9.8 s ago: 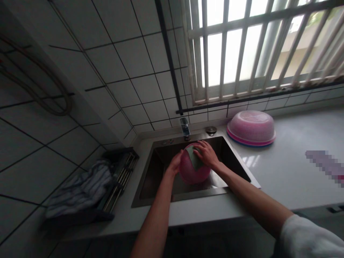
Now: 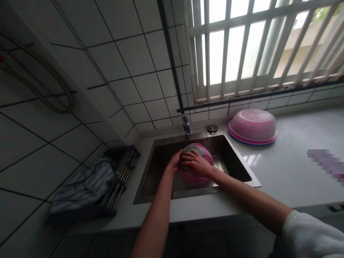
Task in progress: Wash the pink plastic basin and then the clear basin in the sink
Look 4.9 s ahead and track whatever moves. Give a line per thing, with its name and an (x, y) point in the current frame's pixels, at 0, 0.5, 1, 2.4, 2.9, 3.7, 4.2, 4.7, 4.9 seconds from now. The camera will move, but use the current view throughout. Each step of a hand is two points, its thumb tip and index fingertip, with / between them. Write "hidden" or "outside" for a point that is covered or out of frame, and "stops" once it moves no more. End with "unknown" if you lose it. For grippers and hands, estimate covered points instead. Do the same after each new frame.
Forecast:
right hand: (184, 167)/(180, 165) (184, 169)/(181, 169) (192, 155)/(188, 150) (192, 157)/(186, 154) (188, 163)/(180, 160) (194, 153)/(189, 148) (193, 153)/(189, 149) (194, 155)/(189, 149) (188, 164)/(181, 161)

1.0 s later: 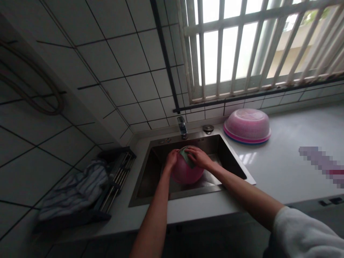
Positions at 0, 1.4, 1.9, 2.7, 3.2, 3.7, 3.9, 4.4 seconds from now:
green scouring cloth: (188, 157) (188, 160) (183, 165) (188, 154) (187, 156) (186, 158) (186, 164) (187, 164)
right hand: (189, 156)/(184, 151) (188, 158)/(183, 155) (184, 163)/(176, 161) (190, 153)/(185, 149) (189, 154)/(185, 149) (190, 155)/(186, 150) (185, 165)/(178, 162) (187, 164)/(180, 161)

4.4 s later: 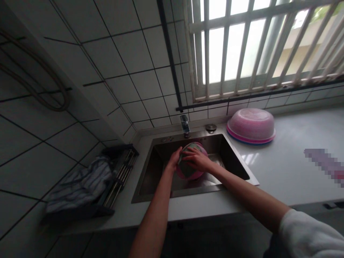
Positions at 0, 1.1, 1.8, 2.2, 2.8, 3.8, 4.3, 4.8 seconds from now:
green scouring cloth: (189, 162) (186, 162) (189, 159) (186, 159) (188, 159) (190, 156) (191, 156) (193, 153)
right hand: (189, 162)/(182, 159) (188, 162)/(180, 159) (190, 157)/(184, 153) (188, 159)/(185, 150) (187, 161)/(182, 157) (190, 156)/(186, 149) (191, 154)/(187, 147) (196, 147)/(193, 142)

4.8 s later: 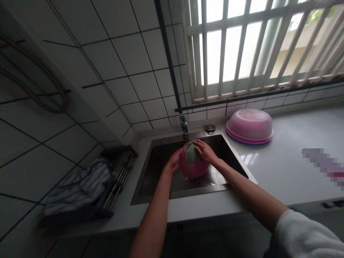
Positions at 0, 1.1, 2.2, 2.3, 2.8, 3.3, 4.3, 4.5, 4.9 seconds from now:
small pink plastic basin: (193, 160) (191, 161) (192, 161) (192, 161) (188, 164) (192, 161) stops
green scouring cloth: (192, 153) (188, 162) (189, 161) (190, 156) (186, 164) (188, 161) (194, 155) (191, 159) (192, 157)
left hand: (185, 149)/(187, 150) (181, 145)/(184, 151) (183, 146)/(186, 152) (184, 147)/(187, 151) (179, 149)/(179, 152) (182, 146)/(183, 152) stops
right hand: (195, 148)/(192, 143) (185, 161)/(181, 157) (189, 158)/(184, 152) (192, 152)/(189, 147) (186, 163)/(178, 158) (187, 162)/(181, 156) (194, 150)/(191, 145) (187, 161)/(181, 158) (193, 151)/(189, 147)

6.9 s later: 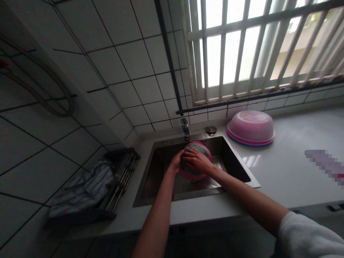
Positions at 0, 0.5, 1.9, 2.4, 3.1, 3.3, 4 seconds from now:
right hand: (186, 164)/(181, 160) (193, 153)/(189, 148) (190, 162)/(184, 157) (190, 162)/(183, 158) (187, 164)/(181, 162) (194, 153)/(190, 148) (189, 161)/(185, 153)

